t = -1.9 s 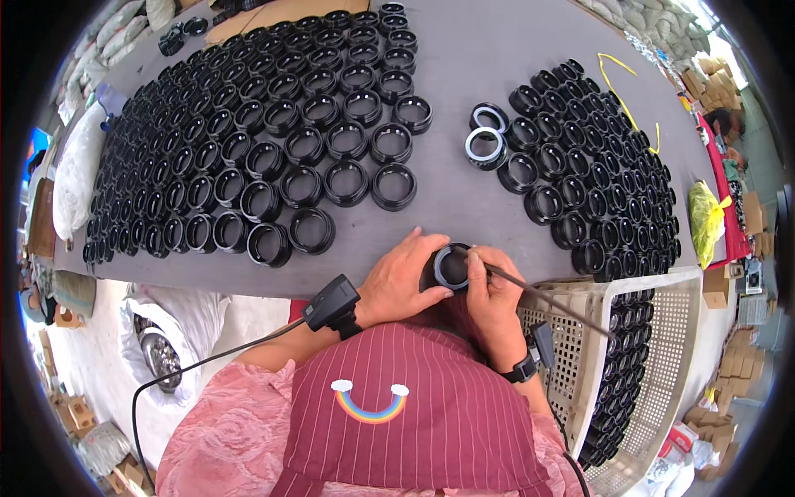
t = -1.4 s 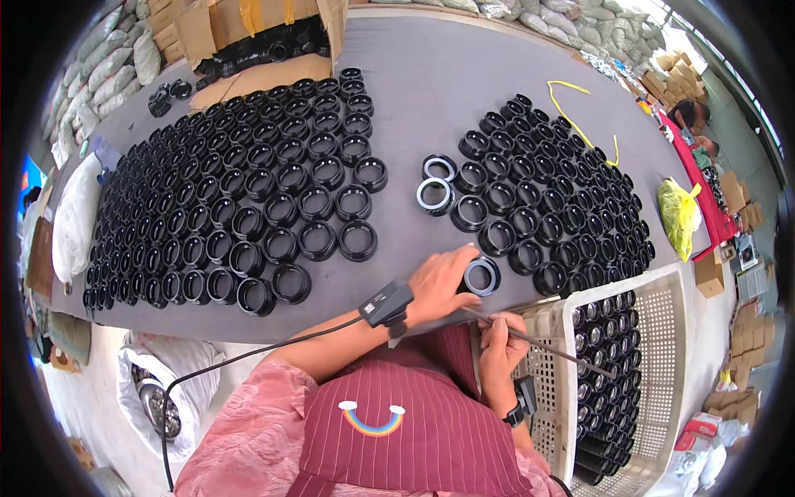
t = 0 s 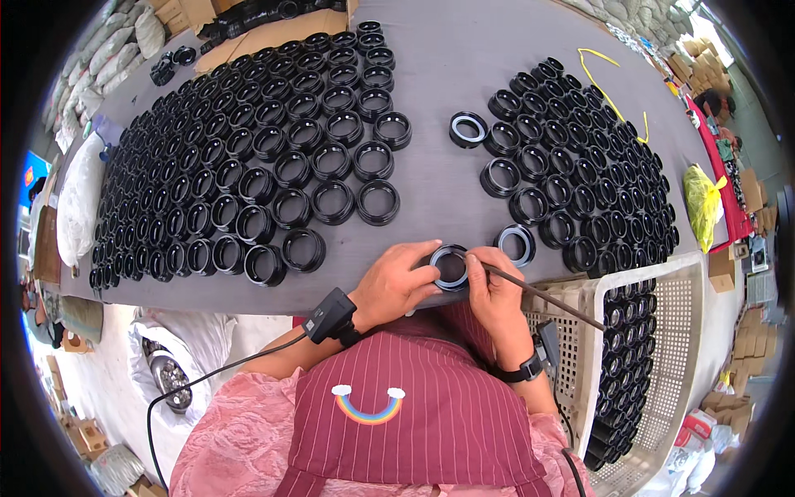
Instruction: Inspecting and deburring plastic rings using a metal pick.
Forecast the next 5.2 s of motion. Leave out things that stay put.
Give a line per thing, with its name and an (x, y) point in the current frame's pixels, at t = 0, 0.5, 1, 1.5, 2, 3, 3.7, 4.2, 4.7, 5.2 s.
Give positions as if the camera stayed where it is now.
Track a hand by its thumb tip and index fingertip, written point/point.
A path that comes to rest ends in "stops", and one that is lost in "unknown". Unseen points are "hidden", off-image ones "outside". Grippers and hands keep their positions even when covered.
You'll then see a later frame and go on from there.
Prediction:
long metal pick: (532, 290) (544, 259) (542, 290) (536, 307) (548, 321) (538, 301) (536, 258) (533, 291) (542, 285) (521, 263)
black plastic ring with pale rim: (451, 267) (449, 267) (431, 277) (357, 247) (354, 247) stops
black plastic ring with pale rim: (468, 129) (468, 129) (468, 129) (468, 129) (465, 131) (445, 284) stops
left hand: (434, 291)/(433, 275) (437, 291)/(437, 270) (438, 298)/(431, 245) (373, 268)/(378, 219) (462, 150)/(459, 140) (433, 307)/(432, 288) (436, 309)/(432, 282) (438, 309)/(430, 292) (434, 306)/(426, 287) (435, 306)/(429, 276)
right hand: (472, 258)/(473, 257) (465, 272)/(463, 277) (485, 267)/(478, 269) (473, 289)/(468, 290) (491, 307)/(486, 307) (475, 277)/(471, 276) (464, 287)/(464, 295) (455, 274)/(458, 277) (472, 280)/(469, 284) (469, 265)/(474, 271)

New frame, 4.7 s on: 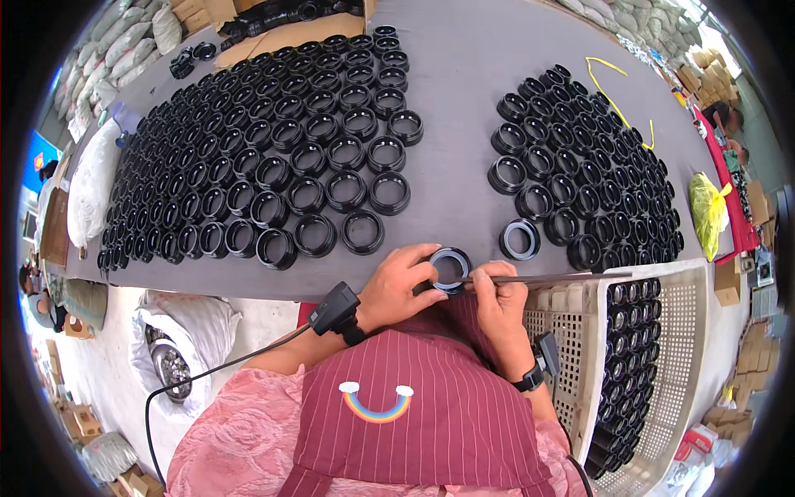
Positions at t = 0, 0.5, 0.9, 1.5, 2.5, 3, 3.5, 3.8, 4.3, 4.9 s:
long metal pick: (547, 278) (525, 255) (524, 288) (535, 300) (487, 266) (392, 241) (313, 285) (153, 219) hidden hidden
black plastic ring with pale rim: (450, 270) (450, 271) (448, 272) (433, 259) (397, 242) stops
left hand: (440, 298)/(433, 278) (441, 297)/(436, 267) (440, 296)/(440, 256) (432, 285)/(423, 242) (377, 273)/(375, 249) (400, 295)/(400, 262) (256, 274)/(263, 272) (140, 260)/(142, 253) (102, 212)/(105, 209) (100, 216)/(102, 209)
right hand: (478, 272)/(475, 276) (475, 256)/(480, 262) (455, 276)/(456, 275) (492, 284)/(484, 284) (443, 255)/(443, 256) (421, 291)/(427, 287) (363, 290)/(366, 280) (382, 254)/(383, 252) (389, 201)/(399, 207) (480, 163)/(475, 176)

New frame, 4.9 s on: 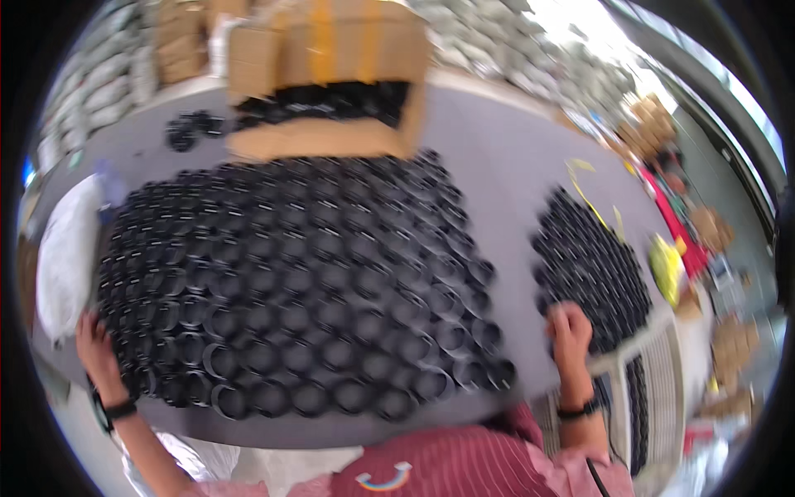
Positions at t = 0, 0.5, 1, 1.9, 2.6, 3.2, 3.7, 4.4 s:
left hand: (86, 317)/(86, 306) (442, 426)/(449, 415) (439, 426)/(436, 412) (461, 411)/(464, 393) (470, 408)/(466, 395) (457, 367)/(449, 346) (453, 367)/(451, 347) (439, 328)/(433, 318)
right hand: (558, 310)/(552, 318) (537, 378)/(538, 366) (492, 281)/(491, 260) (502, 384)/(506, 369) (496, 390)/(502, 377) (477, 353)/(470, 337) (483, 353)/(476, 341) (469, 324)/(462, 314)

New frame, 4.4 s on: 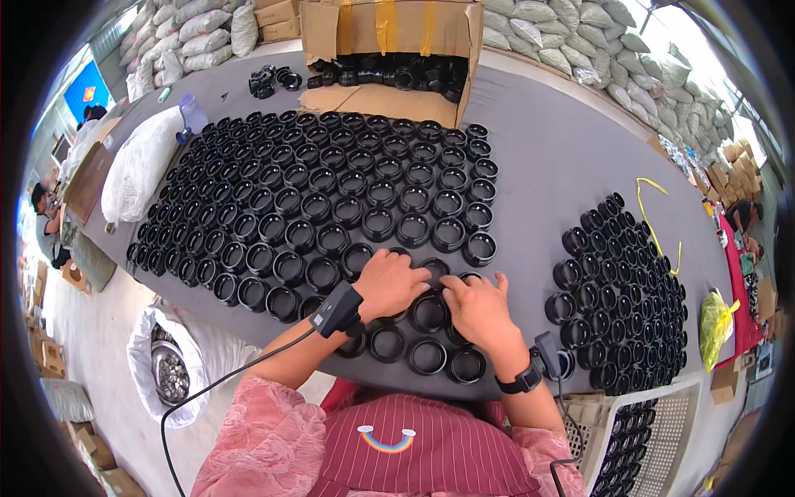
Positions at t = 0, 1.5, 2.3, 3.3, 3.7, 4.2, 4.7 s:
black plastic ring: (476, 132) (476, 132) (476, 132) (476, 132) (476, 132) (476, 132) (510, 153)
left hand: (423, 284)/(423, 274) (435, 217)/(438, 206) (445, 174)/(450, 157) (438, 142)/(441, 135) (432, 149)/(448, 142) (432, 151)/(448, 142) (416, 137)/(424, 123)
right hand: (452, 288)/(451, 278) (461, 223)/(460, 219) (474, 179)/(473, 171) (488, 160)/(484, 151) (476, 163)/(465, 149) (484, 150)/(476, 140) (517, 155)/(522, 159)

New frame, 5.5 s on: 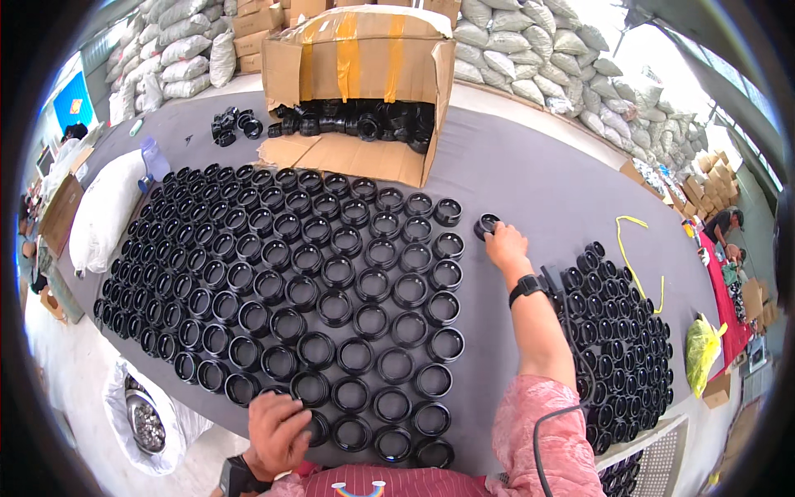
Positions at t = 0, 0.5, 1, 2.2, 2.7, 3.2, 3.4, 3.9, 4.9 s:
black plastic ring with pale rim: hidden (533, 438) (533, 438) (533, 438) (533, 438) (533, 438) (533, 438) (530, 431) (525, 417)
black plastic ring: hidden (570, 280) (528, 274) (506, 226) stops
black plastic ring: hidden (542, 344) (542, 344) (534, 327) (484, 244) stops
black plastic ring: hidden (533, 380) (533, 380) (533, 380) (534, 379) (534, 378) (531, 376) (485, 273) (482, 271)
black plastic ring: hidden hidden hidden hidden hidden (560, 365) (548, 341) (513, 284) (513, 280)
left hand: (306, 432)/(306, 414) (319, 452)/(312, 434) (346, 457)/(334, 437) (348, 457)/(334, 438) (351, 460)/(338, 441) (342, 453)/(332, 435) (345, 452)/(333, 433) (349, 456)/(335, 438) (346, 450)/(335, 431)
right hand: (487, 236)/(497, 229) (567, 263)/(569, 260) (530, 272)/(532, 275) (546, 323)/(558, 311) (501, 236)/(514, 229) (552, 366)/(566, 345) (543, 369)/(556, 350) (507, 262)/(523, 254) (524, 418)/(541, 399)

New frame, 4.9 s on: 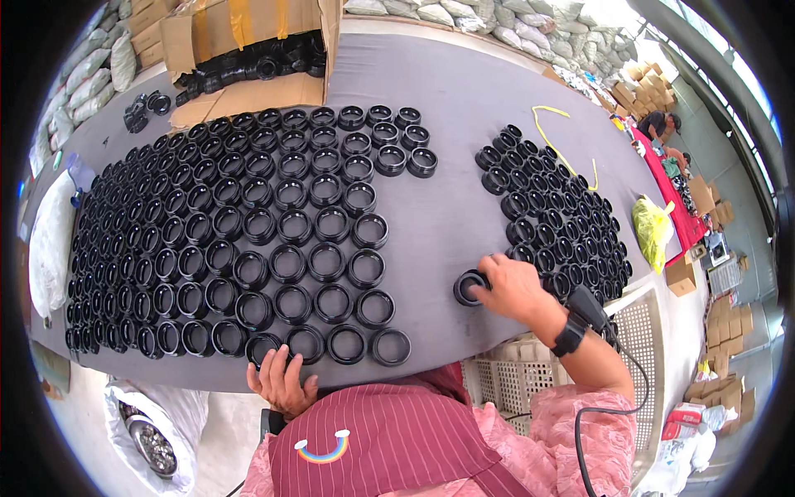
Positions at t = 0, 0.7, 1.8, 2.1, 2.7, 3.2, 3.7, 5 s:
black plastic ring with pale rim: (471, 288) (394, 185) stops
black plastic ring: hidden (492, 268) (426, 184) stops
black plastic ring: hidden hidden (524, 291) (524, 290) (433, 242) (400, 212) stops
black plastic ring: hidden hidden hidden hidden hidden (543, 305) (542, 309) (406, 247)
black plastic ring: hidden hidden hidden hidden hidden (555, 281) (553, 285) (441, 244)
right hand: (475, 296)/(485, 273) (485, 282)/(498, 261) (491, 181)/(501, 179) (537, 282)/(537, 263) (444, 239)/(460, 230) (524, 246)/(533, 247) (549, 305)/(559, 294) (558, 292)/(569, 284)

